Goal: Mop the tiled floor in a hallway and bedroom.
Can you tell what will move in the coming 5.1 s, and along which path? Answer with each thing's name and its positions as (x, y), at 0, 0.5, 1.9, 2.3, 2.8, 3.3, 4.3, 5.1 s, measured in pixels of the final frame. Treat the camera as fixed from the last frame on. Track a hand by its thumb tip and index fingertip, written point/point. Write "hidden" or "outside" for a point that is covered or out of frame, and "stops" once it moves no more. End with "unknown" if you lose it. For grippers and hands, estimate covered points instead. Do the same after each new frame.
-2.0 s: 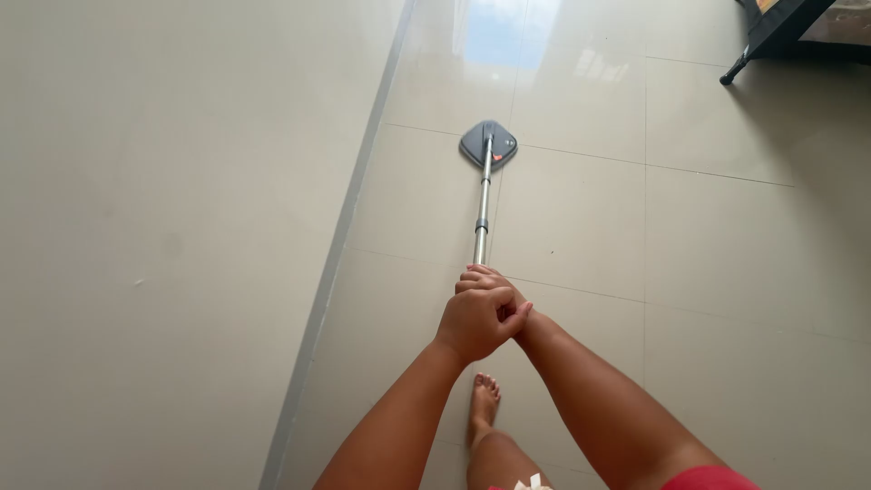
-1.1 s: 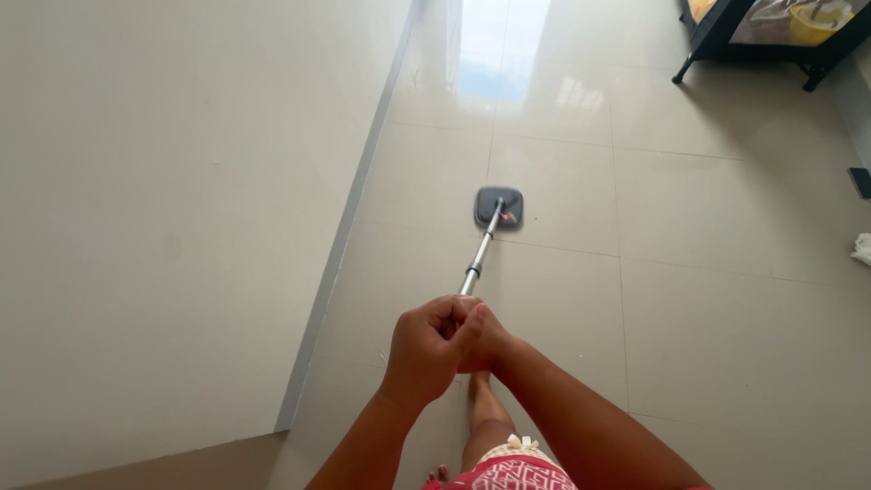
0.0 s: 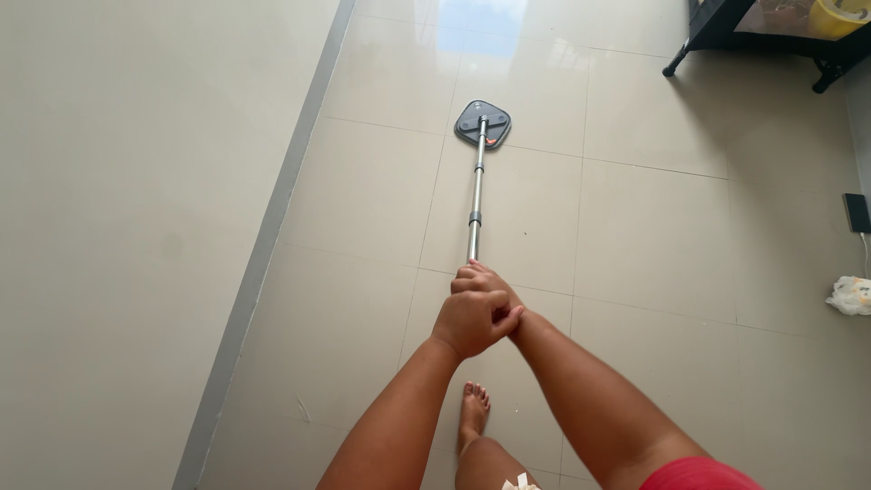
gray flat mop with metal handle: (478, 180) (458, 217) (544, 157) (546, 177) (522, 271) (520, 277) (601, 163) (590, 284)
left hand: (520, 309)/(497, 320) (491, 351)/(470, 368) (585, 300)/(564, 309) (575, 318)/(562, 323) (532, 379)/(518, 385) (579, 444)/(560, 434) (634, 308)/(613, 306) (668, 462)/(642, 440)
right hand: (457, 297)/(464, 302) (437, 338)/(450, 342) (528, 287)/(527, 291) (504, 303)/(516, 305) (455, 370)/(468, 366) (476, 384)/(493, 388) (533, 285)/(561, 289) (517, 371)/(533, 373)

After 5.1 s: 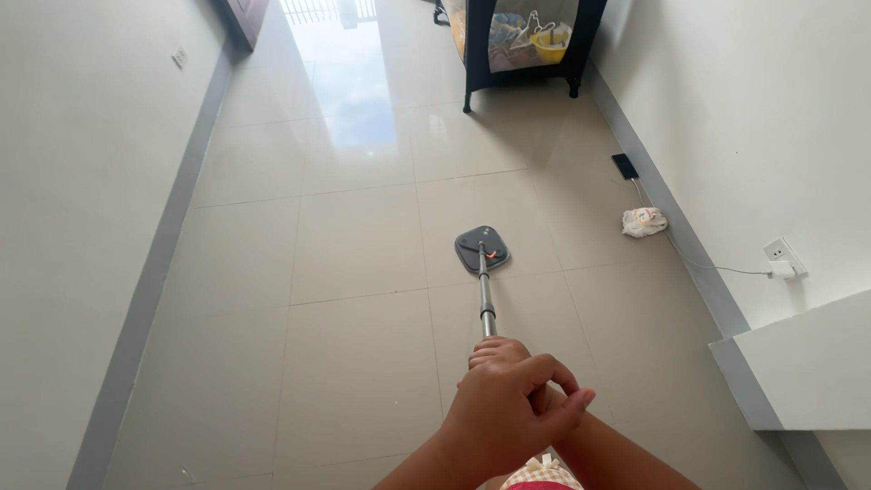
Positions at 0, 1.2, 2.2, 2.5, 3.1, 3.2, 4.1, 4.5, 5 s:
gray flat mop with metal handle: (485, 280) (557, 208) (630, 167) (600, 138) (644, 176) (671, 199) (691, 144) (639, 125) (673, 161)
left hand: (585, 401)/(564, 394) (614, 287)/(597, 287) (740, 231)/(718, 233) (674, 218)/(657, 224) (742, 225)/(716, 229) (763, 244)/(731, 254) (786, 219)/(763, 224) (710, 214)/(692, 219) (751, 253)/(729, 255)
right hand: (461, 389)/(477, 387) (524, 311)/(534, 309) (622, 255)/(642, 254) (601, 227)/(609, 231) (596, 282)/(600, 278) (600, 307)/(604, 297) (682, 231)/(703, 230) (641, 218)/(648, 217) (653, 263)/(673, 259)

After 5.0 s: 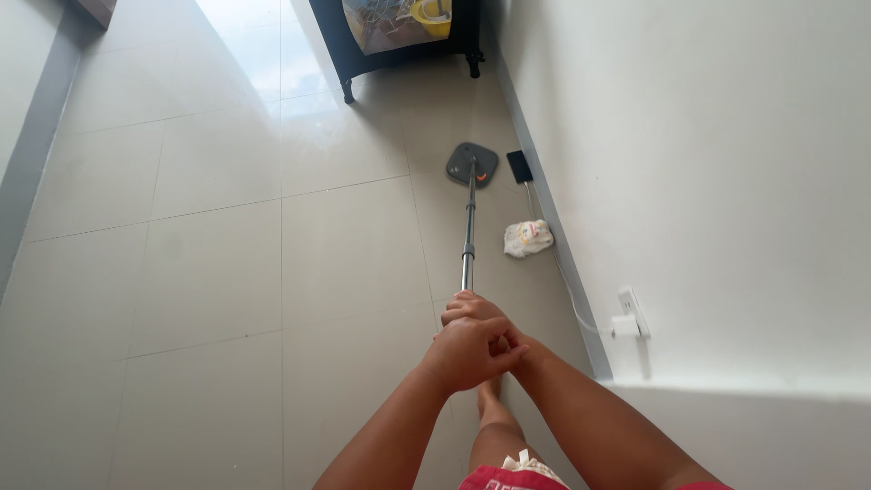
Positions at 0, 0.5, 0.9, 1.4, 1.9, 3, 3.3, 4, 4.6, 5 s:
gray flat mop with metal handle: (470, 215) (430, 390) (448, 366) (506, 187) (501, 105) (408, 375) outside (556, 464) outside outside
left hand: (522, 350)/(506, 346) outside outside (591, 333)/(572, 336) (545, 222)/(527, 228) outside outside outside outside outside
right hand: (435, 342)/(461, 336) (397, 448)/(393, 445) (421, 463)/(439, 454) (504, 307)/(519, 308) (485, 219)/(482, 217) (381, 465)/(380, 456) outside outside outside outside

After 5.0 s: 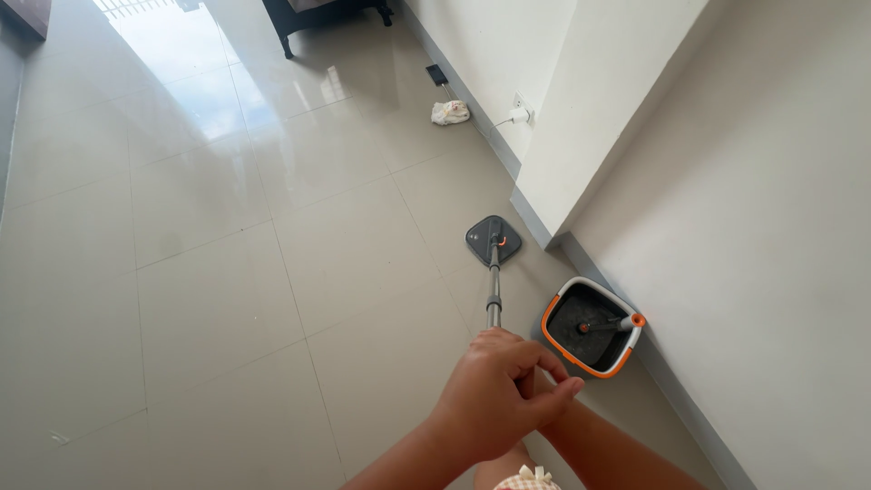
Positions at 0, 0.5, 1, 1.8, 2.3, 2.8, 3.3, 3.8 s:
gray flat mop with metal handle: (495, 274) (534, 143) (557, 159) (547, 343) (417, 174) (439, 158) (507, 362) (446, 261)
left hand: (568, 383)/(547, 380) (615, 233)/(598, 235) (606, 274)/(589, 279) outside/(706, 489) (478, 232)/(469, 240) (461, 216)/(467, 231) outside/(646, 487) (604, 410)/(582, 411)
right hand: (467, 348)/(471, 343) (536, 241)/(540, 235) (542, 297)/(534, 281) (552, 398)/(546, 390) (439, 275)/(432, 249) (449, 271)/(433, 258) (532, 482)/(525, 458) (486, 380)/(508, 371)

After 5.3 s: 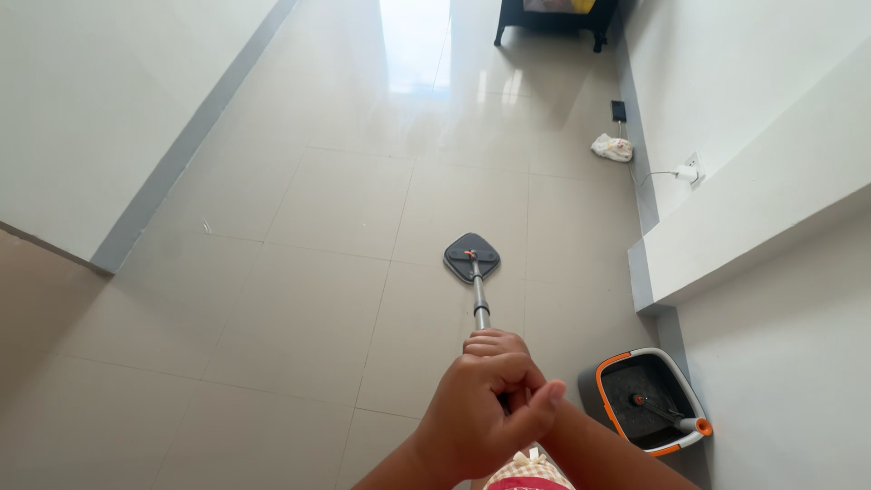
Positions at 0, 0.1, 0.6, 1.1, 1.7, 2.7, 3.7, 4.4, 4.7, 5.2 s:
gray flat mop with metal handle: (478, 283) (472, 263) (466, 147) (469, 191) (407, 347) (424, 144) (296, 284) (381, 134) (387, 131) (296, 220)
left hand: (554, 388)/(536, 400) (554, 371)/(534, 381) (531, 224)/(518, 239) (514, 300)/(501, 317) (466, 426)/(447, 454) (473, 231)/(461, 244) (281, 338)/(278, 365) (417, 194)/(408, 208) (408, 209)/(398, 226) (310, 277)/(299, 305)
right hand: (478, 386)/(485, 375) (472, 355)/(477, 350) (466, 223)/(486, 231) (463, 298)/(468, 302) (422, 402)/(420, 405) (418, 238)/(433, 234) (310, 358)/(316, 343) (378, 214)/(389, 216) (379, 220)/(381, 224) (295, 308)/(309, 310)

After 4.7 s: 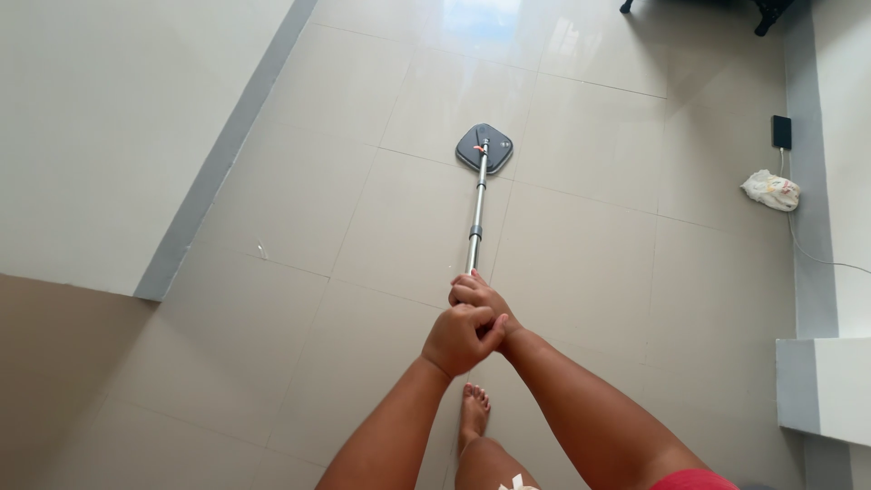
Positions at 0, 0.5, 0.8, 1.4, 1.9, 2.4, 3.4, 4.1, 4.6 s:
gray flat mop with metal handle: (480, 195) (378, 396) (286, 464) (400, 215) (422, 168) (262, 371) (366, 195) (259, 252) (13, 415)
left hand: (503, 319)/(486, 335) outside outside (467, 334)/(443, 340) (445, 287)/(431, 298) outside (428, 320)/(409, 332) (250, 380)/(244, 401) outside
right hand: (457, 301)/(458, 307) (362, 461)/(380, 467) outside (397, 306)/(415, 311) (407, 270)/(407, 274) (283, 422)/(286, 426) (371, 293)/(383, 305) (254, 368)/(258, 372) outside/(77, 482)

